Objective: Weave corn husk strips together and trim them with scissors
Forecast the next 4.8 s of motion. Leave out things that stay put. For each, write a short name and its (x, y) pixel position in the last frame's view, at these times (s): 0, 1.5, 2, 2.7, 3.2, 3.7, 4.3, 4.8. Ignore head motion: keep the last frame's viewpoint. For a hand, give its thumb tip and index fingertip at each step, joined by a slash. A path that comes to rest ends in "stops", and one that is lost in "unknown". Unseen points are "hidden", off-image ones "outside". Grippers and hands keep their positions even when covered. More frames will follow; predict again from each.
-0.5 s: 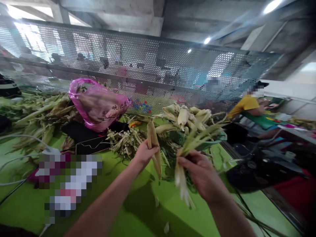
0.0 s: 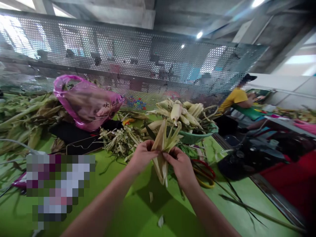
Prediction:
bundle of pale green corn husk strips: (166, 152) (166, 154) (207, 164) (167, 153) (168, 154) stops
tan corn husk leaf: (159, 149) (149, 151) (141, 140) (160, 150) (163, 149) stops
left hand: (163, 151)/(161, 147) (154, 149)/(153, 147) (142, 139)/(142, 137) (163, 152)/(161, 151) (159, 158)/(160, 150) (155, 158)/(159, 145) (162, 151)/(160, 151) (161, 153)/(162, 154)
right hand: (163, 153)/(165, 152) (162, 156)/(161, 154) (202, 159)/(204, 160) (163, 155)/(164, 150) (165, 154)/(165, 149) (165, 152)/(167, 150) (166, 152)/(165, 150) (165, 153)/(164, 149)

